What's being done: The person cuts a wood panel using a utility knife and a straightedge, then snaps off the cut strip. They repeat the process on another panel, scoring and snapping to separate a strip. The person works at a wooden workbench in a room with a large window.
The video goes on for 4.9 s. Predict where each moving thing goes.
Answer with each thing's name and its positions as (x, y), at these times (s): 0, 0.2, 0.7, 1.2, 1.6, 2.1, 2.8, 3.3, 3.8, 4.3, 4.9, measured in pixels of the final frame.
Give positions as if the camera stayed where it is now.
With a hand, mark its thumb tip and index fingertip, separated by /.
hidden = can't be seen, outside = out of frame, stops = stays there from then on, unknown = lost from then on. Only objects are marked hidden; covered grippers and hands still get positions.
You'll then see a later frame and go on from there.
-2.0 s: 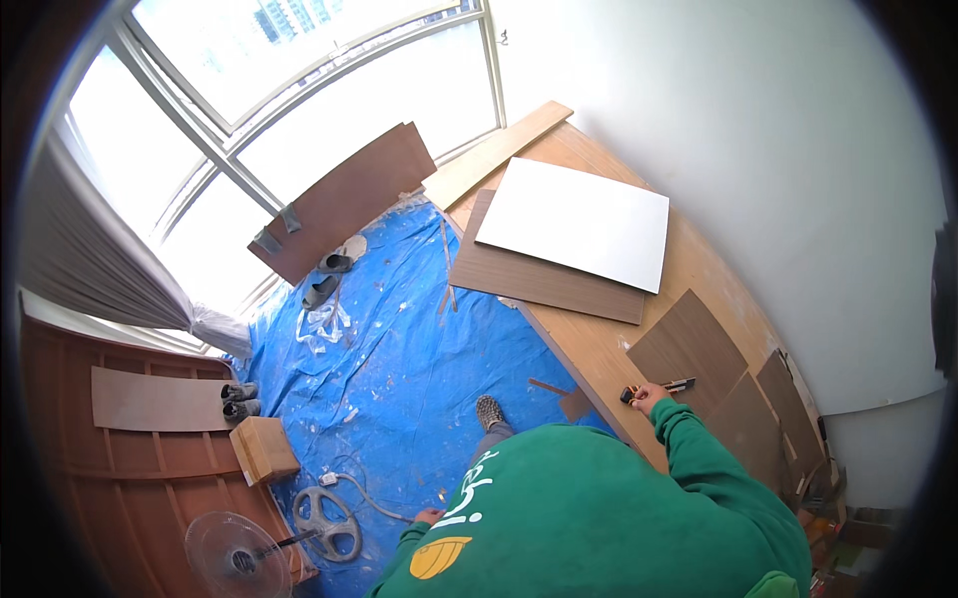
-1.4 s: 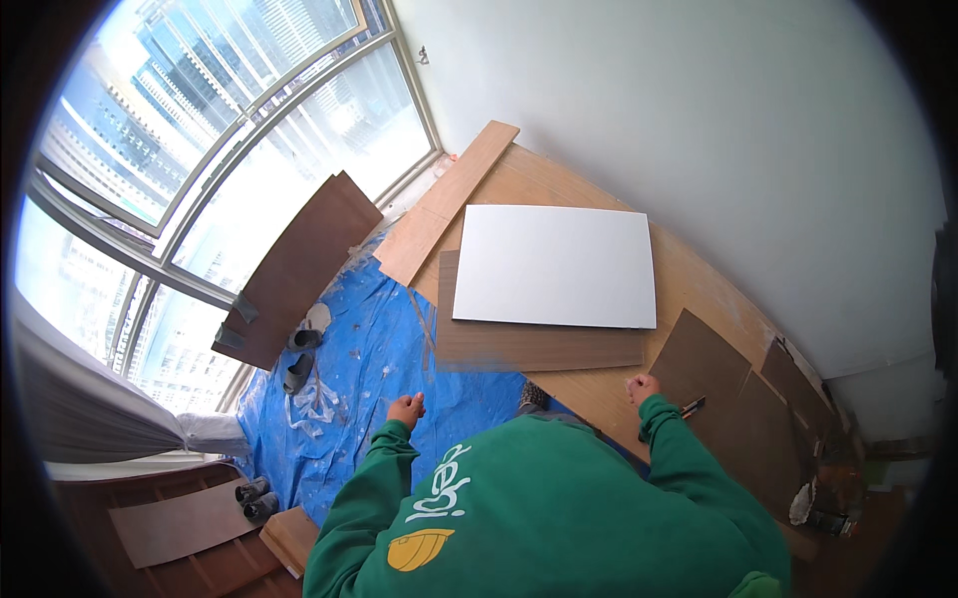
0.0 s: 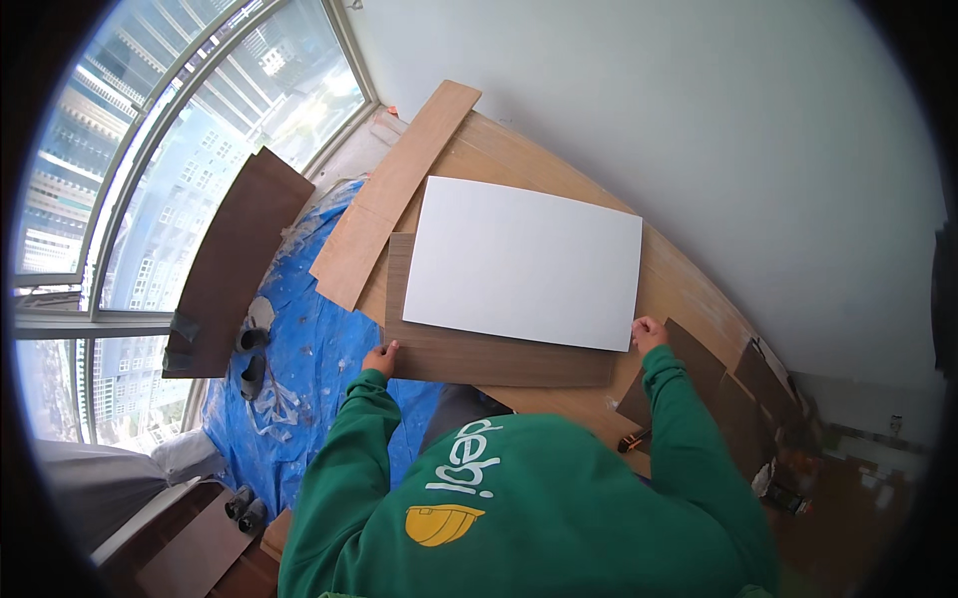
white laminated wood panel: (524, 262) (524, 263) (520, 265) (543, 289) (532, 309) (491, 270) (495, 289) (547, 317) (563, 310) (572, 327) (575, 318)
black and orange utility knife: (636, 440) (636, 440) (636, 440) (636, 440) (636, 440) (636, 440) (651, 422) (641, 419) (771, 428) (840, 463) (853, 439)
left hand: (397, 342)/(386, 350) (384, 350)/(368, 347) (378, 413)/(370, 409) (436, 228)/(418, 227) (439, 208)/(421, 221) (410, 107)/(374, 122) (670, 354)/(636, 303) (684, 360)/(663, 333) (727, 352)/(712, 319) (719, 387)/(718, 309) (726, 376)/(729, 311)
right hand: (633, 328)/(632, 331) (631, 266)/(635, 271) (628, 252)/(634, 269) (655, 283)/(650, 298) (659, 325)/(649, 342) (665, 348)/(629, 330) (648, 397)/(649, 411) (636, 404)/(644, 411) (725, 391)/(731, 364) (774, 405)/(774, 373) (768, 371)/(796, 340)

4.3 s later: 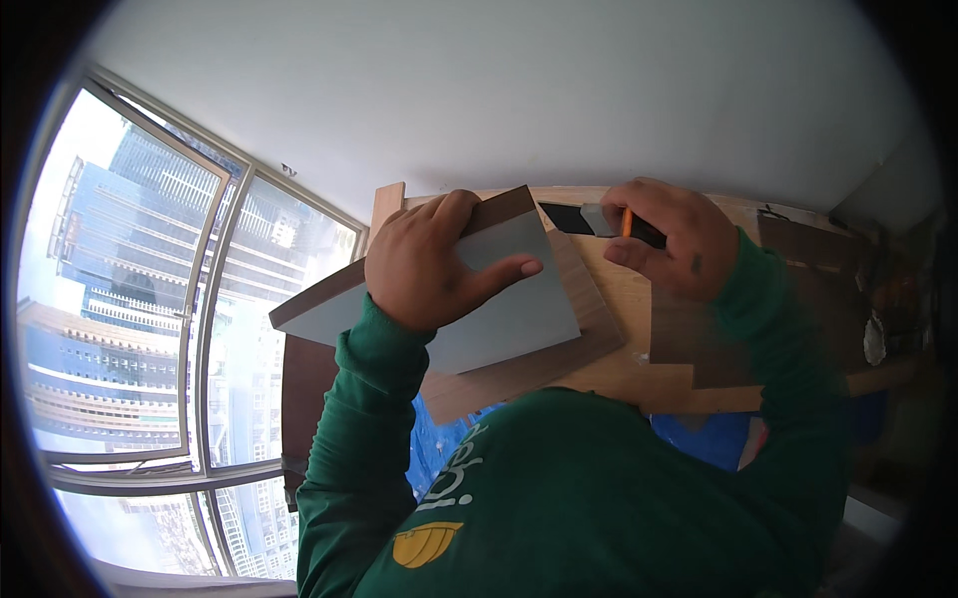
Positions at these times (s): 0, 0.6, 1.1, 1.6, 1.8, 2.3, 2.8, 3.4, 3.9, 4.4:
white laminated wood panel: (467, 306) (446, 300) stops
black and orange utility knife: (632, 227) (627, 180) (624, 177) (619, 179) stops
left hand: (537, 274)/(467, 221) (558, 259)/(474, 214) (562, 253)/(476, 221) (563, 250)/(475, 223) (563, 248)/(475, 224) (560, 246)/(476, 217) (555, 243)/(475, 217) stops
right hand: (610, 246)/(616, 218) (595, 222)/(630, 169) (592, 227)/(630, 176) (588, 228)/(620, 177) stops

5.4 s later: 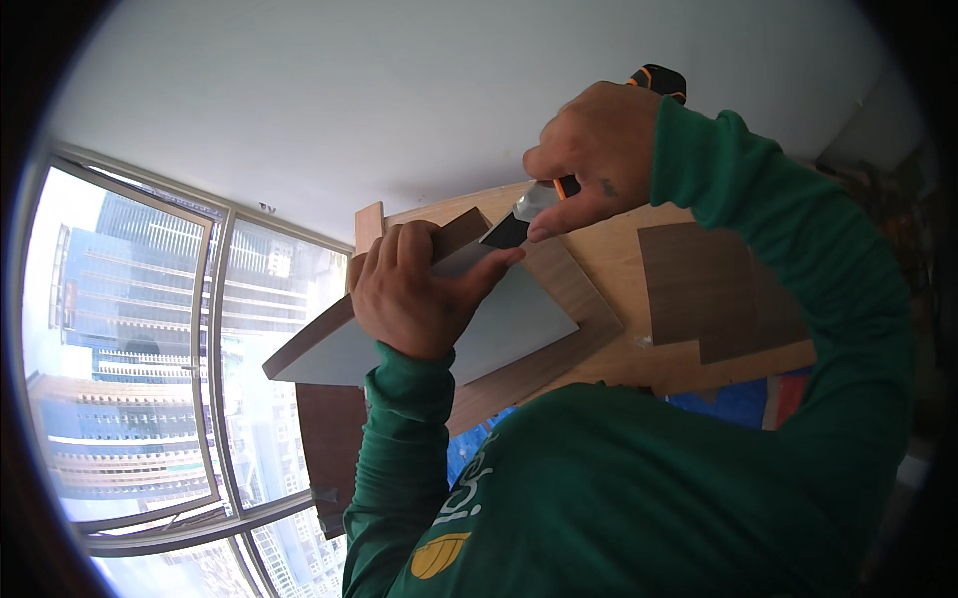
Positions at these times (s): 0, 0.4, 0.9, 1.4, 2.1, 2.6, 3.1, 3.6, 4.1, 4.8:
white laminated wood panel: (457, 318) (455, 320) (435, 319) (428, 325) (444, 335) (413, 335) (402, 334) (394, 344) (392, 350) (469, 347)
black and orange utility knife: (581, 167) (574, 159) (565, 153) (553, 148) (523, 120) (509, 115) (512, 129) (512, 141) (475, 128) (695, 274)
left hand: (516, 253)/(431, 256) (519, 257)/(436, 254) (521, 250)/(440, 269) (526, 254)/(444, 273) (525, 259)/(444, 283) (535, 274)/(448, 279) (528, 266)/(449, 275) (535, 267)/(452, 246) (540, 278)/(439, 240) (506, 311)/(518, 267)
right hand: (538, 234)/(573, 180) (540, 230)/(572, 172) (538, 227)/(564, 165) (541, 227)/(560, 158) (528, 229)/(539, 155) (537, 217)/(538, 142) (531, 221)/(535, 145) (534, 230)/(536, 156) (525, 231)/(513, 157) (678, 278)/(691, 268)

